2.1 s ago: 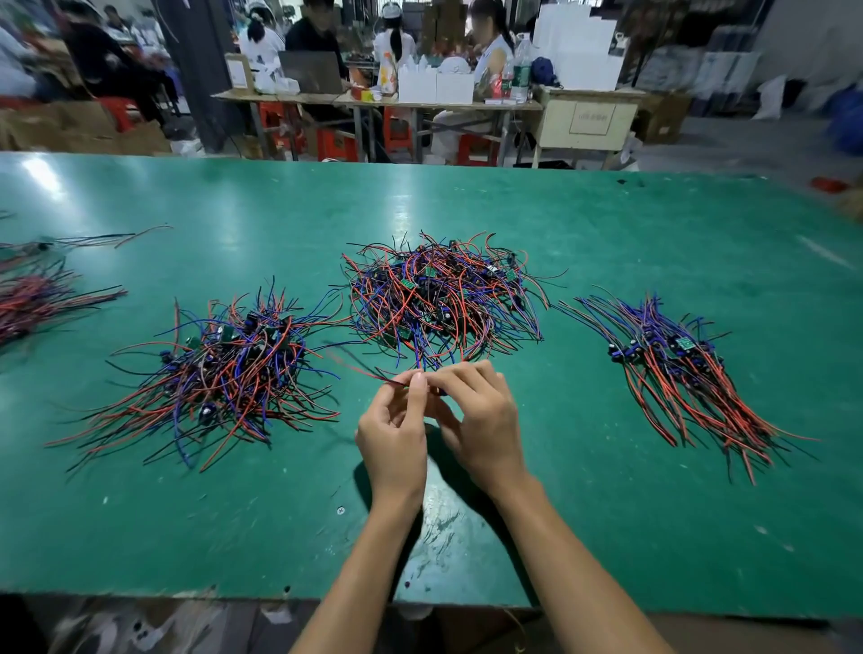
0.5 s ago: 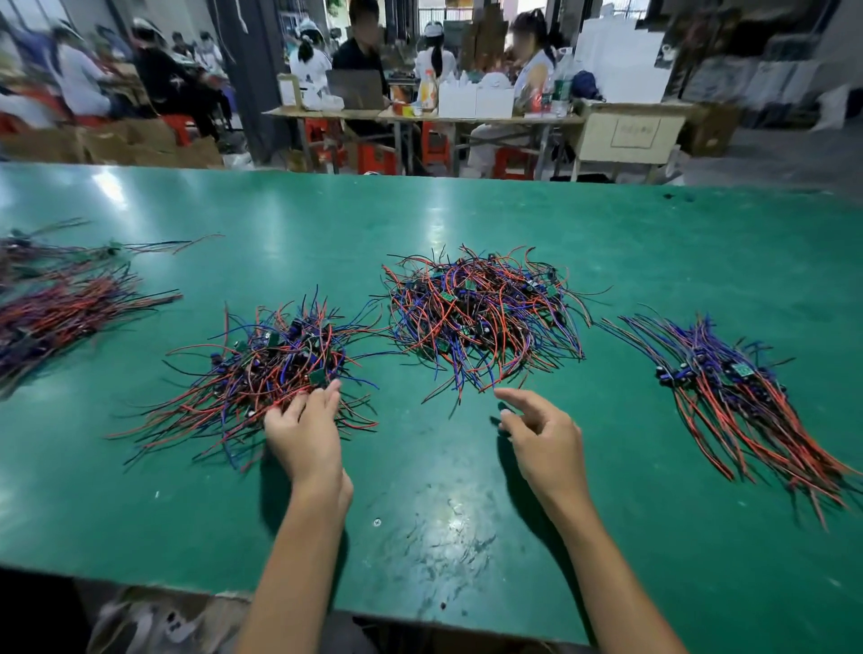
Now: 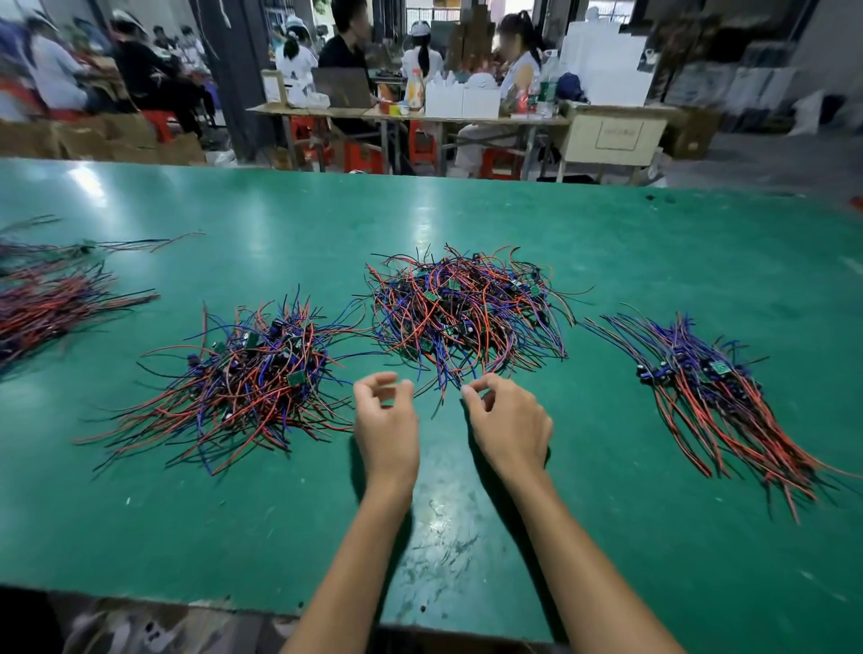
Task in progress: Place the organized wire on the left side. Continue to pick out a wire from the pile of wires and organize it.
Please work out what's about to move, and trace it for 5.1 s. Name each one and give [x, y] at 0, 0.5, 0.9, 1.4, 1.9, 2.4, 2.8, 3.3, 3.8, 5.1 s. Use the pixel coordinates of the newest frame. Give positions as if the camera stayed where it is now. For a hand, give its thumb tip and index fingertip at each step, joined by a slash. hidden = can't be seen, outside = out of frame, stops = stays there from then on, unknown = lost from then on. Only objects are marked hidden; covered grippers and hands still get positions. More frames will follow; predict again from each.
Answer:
red and blue wire with circuit board: hidden [482, 368] [448, 408] [486, 416] [496, 400] [479, 407] [463, 425] [461, 439] [479, 458] [469, 395]
left hand: [405, 384]/[397, 378] [420, 396]/[428, 389] [443, 388]/[453, 392] [484, 423]/[490, 455] [477, 411]/[476, 384] [475, 423]/[477, 390] [467, 405]/[484, 407] [468, 416]/[488, 426] [481, 439]/[490, 459] [463, 414]/[456, 389]
right hand: [471, 381]/[477, 391] [485, 375]/[485, 386] [466, 406]/[464, 431] [487, 389]/[474, 397] [500, 380]/[488, 381] [484, 393]/[469, 386] [470, 400]/[460, 390] [468, 404]/[450, 406] [513, 382]/[493, 385] [490, 373]/[479, 397]

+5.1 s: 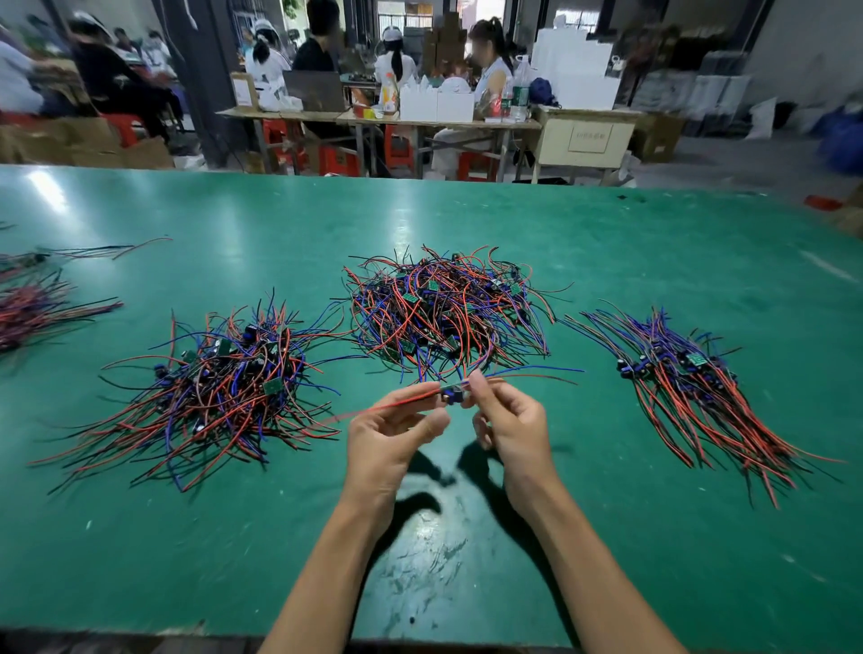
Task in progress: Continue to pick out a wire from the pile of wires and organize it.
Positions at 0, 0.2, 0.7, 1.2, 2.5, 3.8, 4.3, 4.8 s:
red and blue wire with circuit board: [453, 395] [501, 391] [463, 438] [459, 457] [506, 404] [542, 397] [644, 354] hidden
left hand: [447, 415]/[440, 390] [422, 397]/[426, 385] [459, 416]/[472, 410] [466, 426]/[478, 443] [461, 428]/[464, 423] [448, 400]/[452, 421] [420, 398]/[441, 416] [420, 399]/[440, 421]
right hand: [473, 372]/[464, 398] [491, 365]/[489, 391] [457, 396]/[446, 395] [469, 395]/[452, 406] [534, 365]/[514, 371] [573, 347]/[547, 350] [587, 318]/[604, 309] [549, 329]/[547, 336]

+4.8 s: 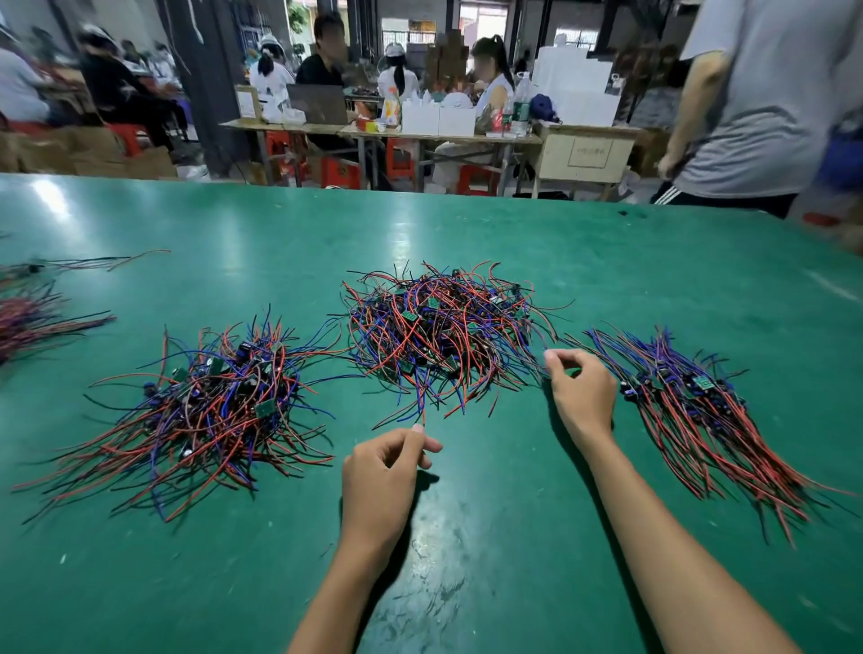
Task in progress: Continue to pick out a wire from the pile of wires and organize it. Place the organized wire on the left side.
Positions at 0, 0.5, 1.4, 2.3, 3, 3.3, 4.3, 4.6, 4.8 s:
red and blue wire with circuit board: [537, 353] [415, 411] [242, 358] hidden hidden hidden hidden hidden hidden
red and blue wire with circuit board: hidden hidden hidden [522, 339] [498, 360] [423, 427] [465, 415] [454, 430] [452, 439]
left hand: [418, 426]/[439, 449] [413, 372]/[433, 386] [240, 363]/[219, 375] [418, 394]/[402, 381] [431, 382]/[431, 394] [424, 386]/[424, 404] [431, 390]/[440, 400] [454, 420]/[449, 400] [450, 427]/[458, 406]
right hand: [552, 351]/[550, 358] [432, 454]/[440, 454] [485, 393]/[493, 350] [523, 343]/[523, 353] [501, 366]/[504, 374] [413, 454]/[422, 451] [465, 396]/[454, 391] [454, 411]/[445, 407] [458, 407]/[447, 405]

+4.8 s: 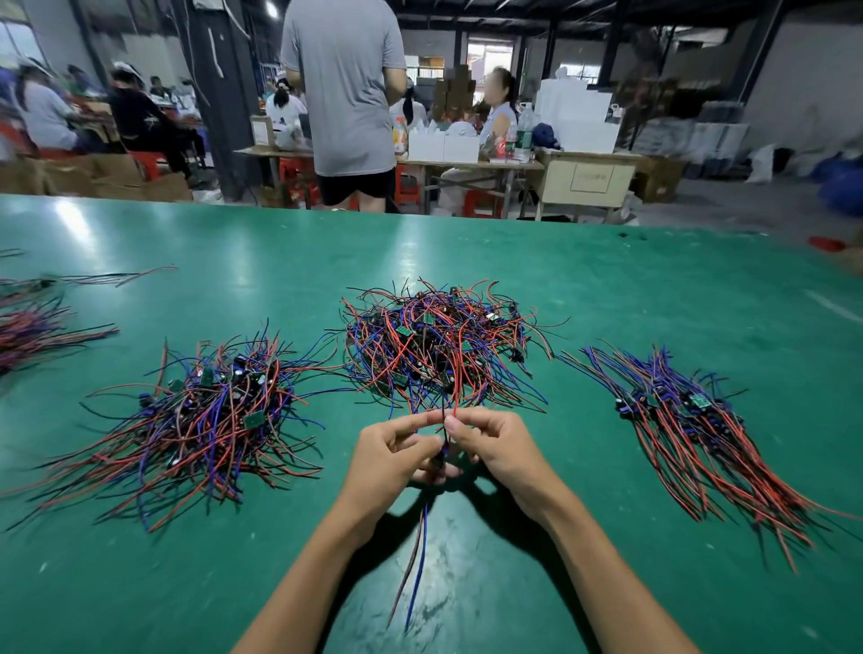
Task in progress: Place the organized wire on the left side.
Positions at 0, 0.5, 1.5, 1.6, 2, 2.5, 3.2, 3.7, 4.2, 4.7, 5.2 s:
red and blue wire with circuit board: [440, 452] [428, 455] [441, 472] [443, 472] [406, 422] [424, 399] [443, 447] [437, 458] [462, 461] [443, 448] [474, 419]
left hand: [437, 440]/[446, 418] [438, 423]/[448, 434] [464, 451]/[465, 457] [464, 453]/[466, 459] [410, 396]/[427, 397] [408, 397]/[410, 395] [445, 432]/[448, 413] [441, 435]/[453, 443] [469, 451]/[478, 459] [447, 425]/[462, 430] [451, 446]/[459, 437]
right hand: [446, 419]/[435, 417] [446, 412]/[430, 408] [493, 392]/[473, 384] [495, 392]/[479, 383] [447, 414]/[446, 403] [448, 395]/[443, 409] [445, 418]/[445, 427] [444, 413]/[425, 418] [504, 396]/[482, 388] [460, 397]/[442, 410] [495, 385]/[485, 380]

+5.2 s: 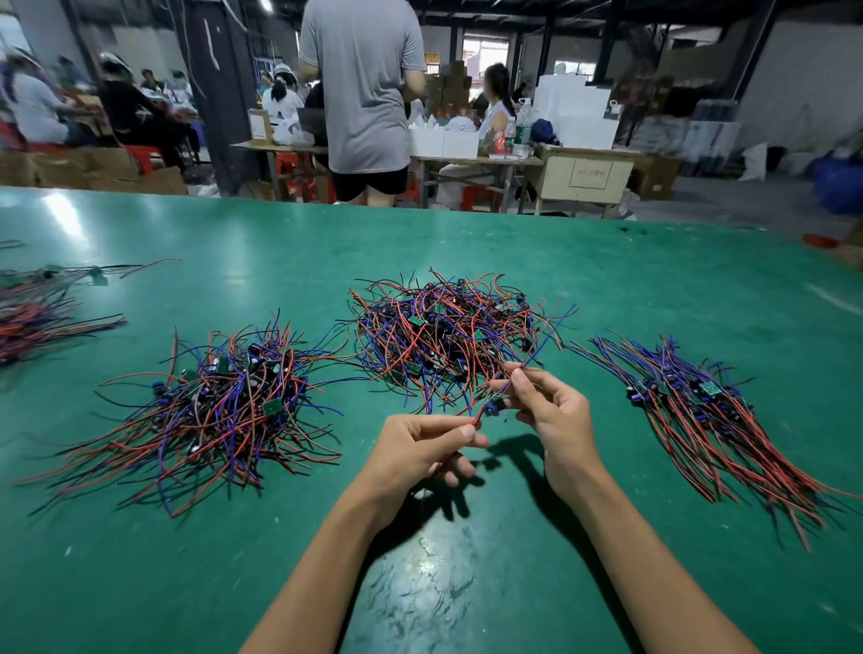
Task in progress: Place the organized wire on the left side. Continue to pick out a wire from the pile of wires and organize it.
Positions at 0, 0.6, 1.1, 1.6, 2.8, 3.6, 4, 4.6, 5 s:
red and blue wire with circuit board: [494, 406] [488, 387] [528, 398] [674, 374] hidden hidden hidden hidden hidden
red and blue wire with circuit board: hidden hidden hidden hidden [426, 384] [426, 402] [418, 408] [446, 396] [441, 395]
left hand: [472, 432]/[478, 423] [446, 418]/[459, 400] [467, 423]/[463, 421] [450, 415]/[447, 422] [428, 402]/[421, 391] [382, 375]/[382, 355] [422, 419]/[346, 359] [432, 403]/[386, 369] [431, 407]/[398, 380]
right hand: [513, 372]/[503, 367] [518, 375]/[515, 365] [552, 365]/[546, 356] [657, 341]/[650, 344] [450, 419]/[456, 432] [566, 367]/[563, 362] [448, 429]/[440, 415] [464, 401]/[460, 369] [462, 399]/[446, 378]

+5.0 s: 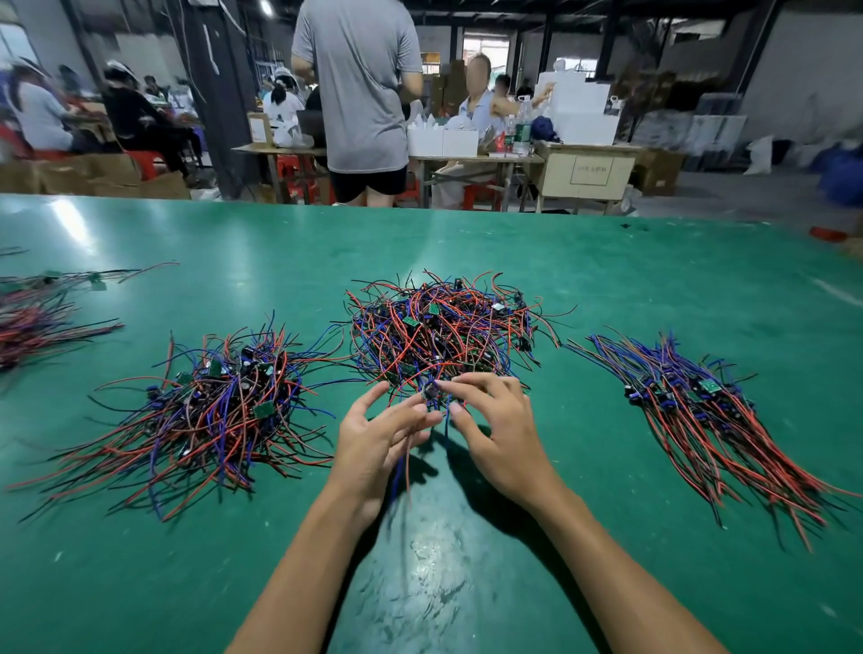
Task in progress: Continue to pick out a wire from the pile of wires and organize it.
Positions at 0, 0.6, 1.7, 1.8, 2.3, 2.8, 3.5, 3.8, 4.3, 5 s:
red and blue wire with circuit board: [433, 396] [465, 405] [468, 403] [467, 404] [470, 404] [477, 396] [448, 437] [444, 447] [455, 474] [418, 387]
left hand: [422, 409]/[390, 382] [452, 433]/[446, 396] [466, 441]/[473, 423] [464, 439]/[473, 421] [465, 480]/[481, 425] [466, 442]/[476, 437] [447, 424]/[464, 429] [448, 428]/[464, 444] [472, 450]/[480, 465] [405, 389]/[415, 376]
right hand: [454, 401]/[438, 379] [466, 383]/[463, 391] [480, 379]/[484, 375] [479, 378]/[483, 373] [483, 378]/[485, 376] [491, 373]/[496, 371] [454, 399]/[445, 402] [445, 408]/[430, 417] [498, 385]/[477, 385] [420, 415]/[425, 420]

